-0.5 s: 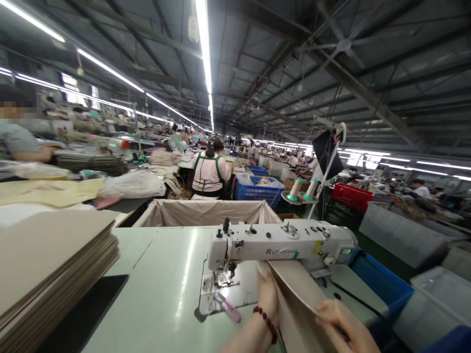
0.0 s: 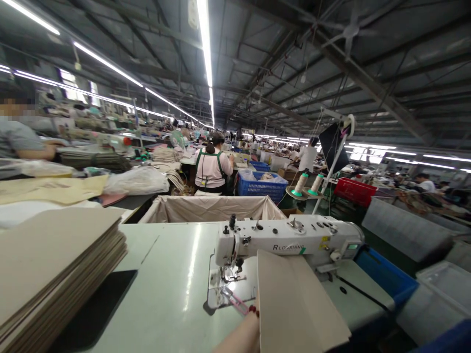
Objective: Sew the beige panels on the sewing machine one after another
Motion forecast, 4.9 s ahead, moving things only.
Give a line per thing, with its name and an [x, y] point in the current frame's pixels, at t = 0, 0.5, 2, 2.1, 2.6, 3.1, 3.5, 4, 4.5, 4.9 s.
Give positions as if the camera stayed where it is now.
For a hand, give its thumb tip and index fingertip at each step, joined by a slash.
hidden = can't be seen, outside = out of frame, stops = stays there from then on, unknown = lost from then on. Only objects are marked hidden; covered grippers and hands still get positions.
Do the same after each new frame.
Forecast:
beige panel: hidden [196, 351] [200, 337] [200, 338] [203, 335] [203, 330] [200, 318] [200, 303] [203, 281] [204, 269]
pink thread snips: [236, 301] [236, 301] [231, 313] stops

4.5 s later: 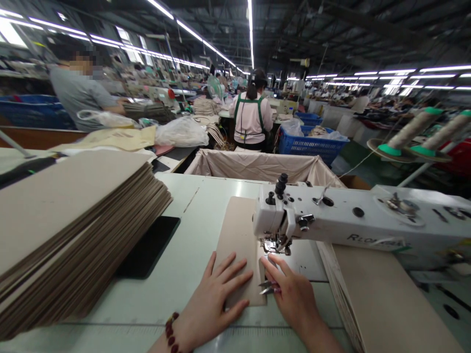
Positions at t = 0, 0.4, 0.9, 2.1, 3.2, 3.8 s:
beige panel: [238, 245] [239, 231] [240, 214] [241, 211] [206, 310] [199, 321]
pink thread snips: [272, 288] [272, 288] [273, 286] [273, 286] outside outside
left hand: [244, 299]/[255, 273] [246, 296]/[258, 267] [251, 272]/[258, 249] [253, 266]/[258, 241] [194, 333]/[211, 297] outside
right hand: [280, 279]/[263, 258] [283, 282]/[264, 259] [276, 275]/[267, 260] [276, 275]/[267, 261] outside outside

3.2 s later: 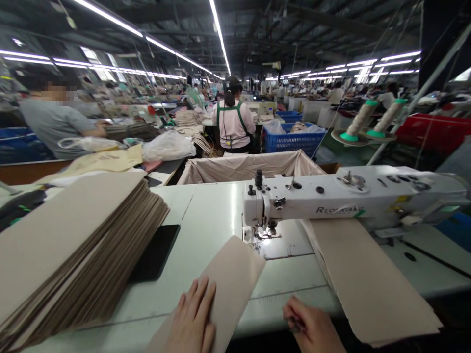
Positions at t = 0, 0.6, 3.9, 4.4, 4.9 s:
beige panel: [215, 299] [215, 307] outside [59, 223] [59, 223]
small stack of beige panels: [361, 270] [361, 270] [361, 270] [361, 270] [352, 262]
pink thread snips: [296, 323] [317, 335] hidden hidden [391, 323]
left hand: [206, 313]/[217, 282] [287, 321]/[294, 314] unknown
right hand: [291, 316]/[292, 325] [313, 340]/[316, 346] [24, 279]/[45, 309] unknown

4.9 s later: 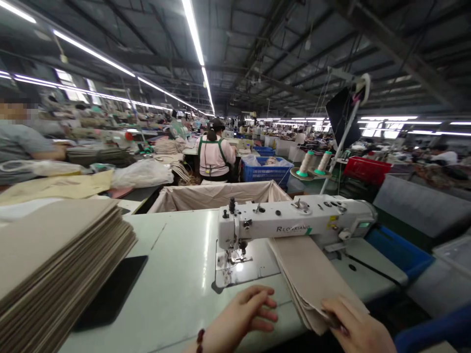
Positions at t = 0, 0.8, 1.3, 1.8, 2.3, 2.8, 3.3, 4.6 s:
beige panel: hidden [316, 288] [251, 306] [192, 323] [207, 319] [209, 312] [209, 311] [207, 283]
pink thread snips: [331, 319] [314, 280] [306, 262] [238, 312] [238, 288] stops
left hand: [268, 289]/[273, 293] [291, 258]/[290, 257] unknown

